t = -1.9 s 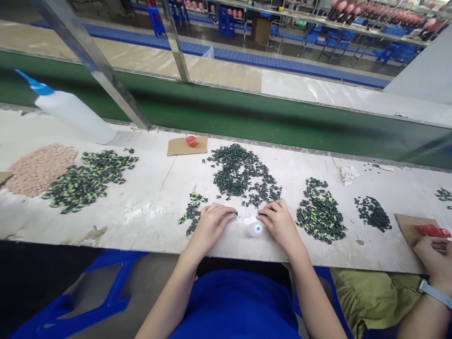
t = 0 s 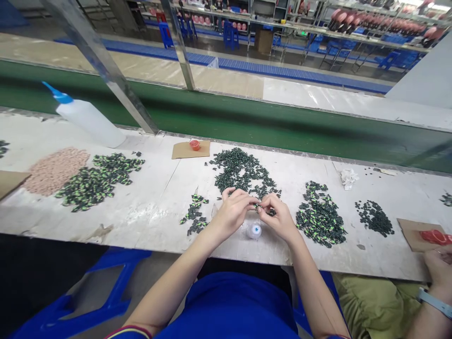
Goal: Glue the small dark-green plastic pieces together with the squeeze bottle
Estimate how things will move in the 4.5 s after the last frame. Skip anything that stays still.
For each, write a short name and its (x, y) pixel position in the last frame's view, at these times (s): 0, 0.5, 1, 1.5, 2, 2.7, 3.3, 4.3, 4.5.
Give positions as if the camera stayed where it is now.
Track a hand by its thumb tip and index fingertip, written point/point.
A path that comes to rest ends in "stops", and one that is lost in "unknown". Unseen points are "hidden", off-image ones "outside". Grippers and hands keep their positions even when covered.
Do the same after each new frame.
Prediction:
small squeeze bottle with blue tip: (255, 231) (255, 231) (255, 231) (255, 231) (263, 224) (256, 220) stops
left hand: (250, 203)/(259, 203) (251, 200)/(261, 207) (213, 191)/(220, 187) (211, 202)/(215, 205) (230, 219)/(235, 213) stops
right hand: (258, 208)/(262, 213) (260, 206)/(266, 211) (309, 212)/(309, 214) (253, 248)/(257, 224) (262, 229)/(264, 221) (257, 219)/(258, 225) stops

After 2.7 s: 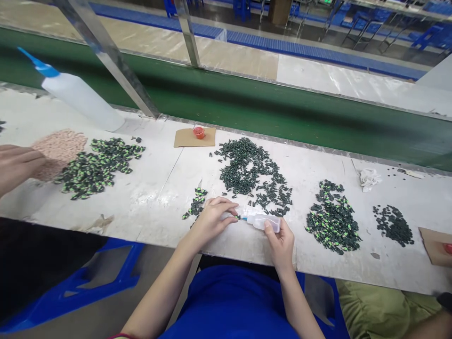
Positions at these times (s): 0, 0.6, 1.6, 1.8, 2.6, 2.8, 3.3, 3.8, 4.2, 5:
small squeeze bottle with blue tip: (264, 222) (263, 222) (263, 222) (265, 224) (263, 243) (270, 247) stops
small dark and lime-green plastic piece: (238, 218) (239, 218) (238, 217) (238, 218) (241, 215) (242, 215) (246, 214) (256, 210) (261, 210) (267, 207)
left hand: (235, 217)/(239, 207) (236, 217)/(240, 206) (236, 217)/(240, 208) (237, 218)/(240, 208) (239, 216)/(243, 216) (239, 215)/(242, 214) (243, 217)/(247, 213) (256, 215)/(259, 212) (261, 214)/(263, 212) (261, 206)/(268, 208)
right hand: (266, 221)/(265, 226) (265, 220)/(265, 227) (265, 221)/(266, 229) (266, 221)/(267, 229) (254, 245)/(258, 233) (259, 261)/(270, 224) (269, 220)/(266, 224) (263, 211)/(261, 210) (266, 211)/(265, 211) (270, 211)/(266, 208)

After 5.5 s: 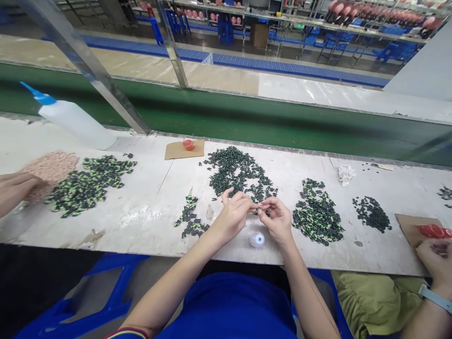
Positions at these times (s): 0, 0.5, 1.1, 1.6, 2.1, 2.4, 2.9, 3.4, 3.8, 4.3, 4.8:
small squeeze bottle with blue tip: (257, 240) (257, 240) (257, 240) (262, 229) (257, 219) stops
left hand: (248, 204)/(259, 210) (254, 209)/(264, 204) (193, 201)/(196, 201) (226, 217)/(231, 216) (226, 218)/(231, 207) (228, 218)/(230, 210) stops
right hand: (257, 209)/(261, 204) (265, 208)/(264, 205) (271, 239)/(276, 215) (254, 235)/(261, 230) (256, 218)/(256, 221) (253, 218)/(252, 222) (252, 218)/(251, 223) (253, 217)/(253, 224) (252, 218)/(251, 222) (252, 218)/(252, 223) (253, 218)/(255, 225)

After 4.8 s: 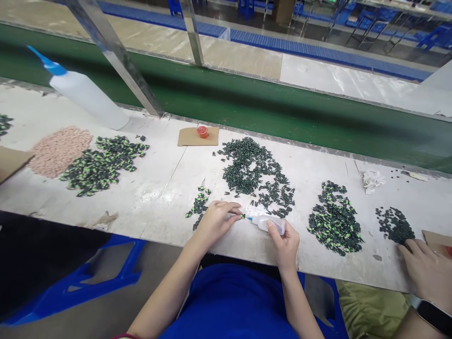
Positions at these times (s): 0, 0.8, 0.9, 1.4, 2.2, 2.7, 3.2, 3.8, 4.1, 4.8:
small squeeze bottle with blue tip: (269, 223) (251, 236) stops
small dark and lime-green plastic piece: (243, 216) (241, 215) (240, 214) (241, 212) (252, 209) (257, 207) (263, 208) (270, 207) (272, 207) hidden
small dark-green plastic piece: hidden hidden hidden hidden (255, 207) (259, 206) (264, 208) (272, 206) (273, 206) hidden
left hand: (240, 216)/(242, 209) (238, 214)/(241, 215) (236, 213)/(239, 213) (238, 213)/(242, 212) (251, 212)/(254, 209) (254, 211)/(259, 208) (256, 207)/(266, 208) (264, 207)/(271, 212) (265, 207)/(272, 211) (205, 189)/(212, 191)
right hand: (269, 221)/(269, 227) (241, 248)/(248, 228) (248, 253)/(254, 224) (266, 213)/(258, 216) (257, 210)/(253, 208) (261, 211)/(257, 212) (262, 212)/(265, 203) (268, 211)/(273, 205) (269, 211)/(274, 204) (339, 216)/(345, 212)

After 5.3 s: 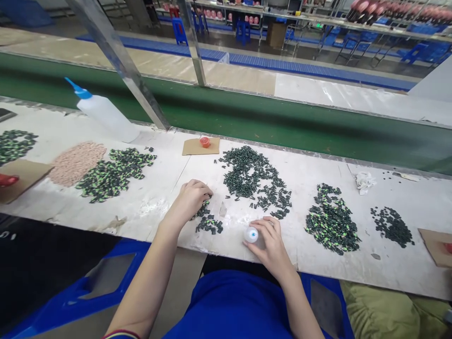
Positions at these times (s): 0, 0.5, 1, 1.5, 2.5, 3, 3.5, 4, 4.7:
small squeeze bottle with blue tip: (251, 235) (275, 224) (263, 223) (262, 222) (262, 223) (271, 224) (246, 230) stops
small dark and lime-green plastic piece: hidden (238, 215) (238, 215) (239, 215) (239, 216) (239, 215) (238, 216) (239, 214) (247, 203)
left hand: (207, 194)/(213, 197) (238, 216)/(242, 213) (236, 217)/(241, 199) (236, 214)/(239, 202) (236, 215)/(237, 205) (236, 215)/(239, 206) (235, 215)/(238, 212) (235, 212)/(239, 214) (245, 206)/(248, 202)
right hand: (244, 244)/(247, 229) (268, 230)/(273, 228) (261, 221)/(261, 226) (259, 220)/(259, 226) (260, 220)/(261, 228) (271, 221)/(269, 226) (240, 234)/(244, 217) (270, 217)/(267, 212) (264, 207)/(264, 208)

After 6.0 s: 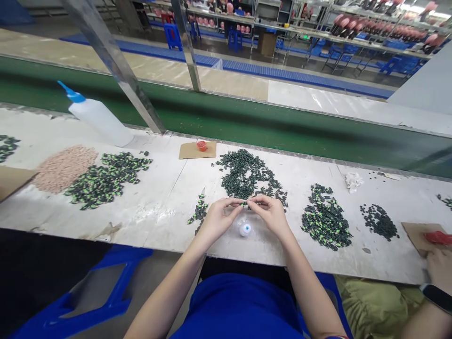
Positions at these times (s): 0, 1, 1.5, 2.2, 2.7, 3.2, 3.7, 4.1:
small dark and lime-green plastic piece: (244, 202) (258, 205) (270, 194) (302, 250) (296, 254) (286, 212) hidden hidden
small dark-green plastic piece: (246, 202) (260, 203) (272, 195) (305, 250) (298, 254) (287, 212) hidden hidden
left hand: (242, 207)/(245, 204) (255, 204)/(262, 204) (262, 192)/(271, 194) (287, 248)/(307, 256) (277, 249)/(297, 259) (249, 211)/(259, 189) (205, 194)/(208, 193) (212, 195)/(217, 198)
right hand: (248, 203)/(247, 204) (261, 205)/(258, 203) (272, 197)/(268, 199) (300, 255)/(293, 250) (293, 255)/(289, 256) (288, 219)/(282, 213) (319, 215)/(319, 209) (240, 241)/(243, 229)

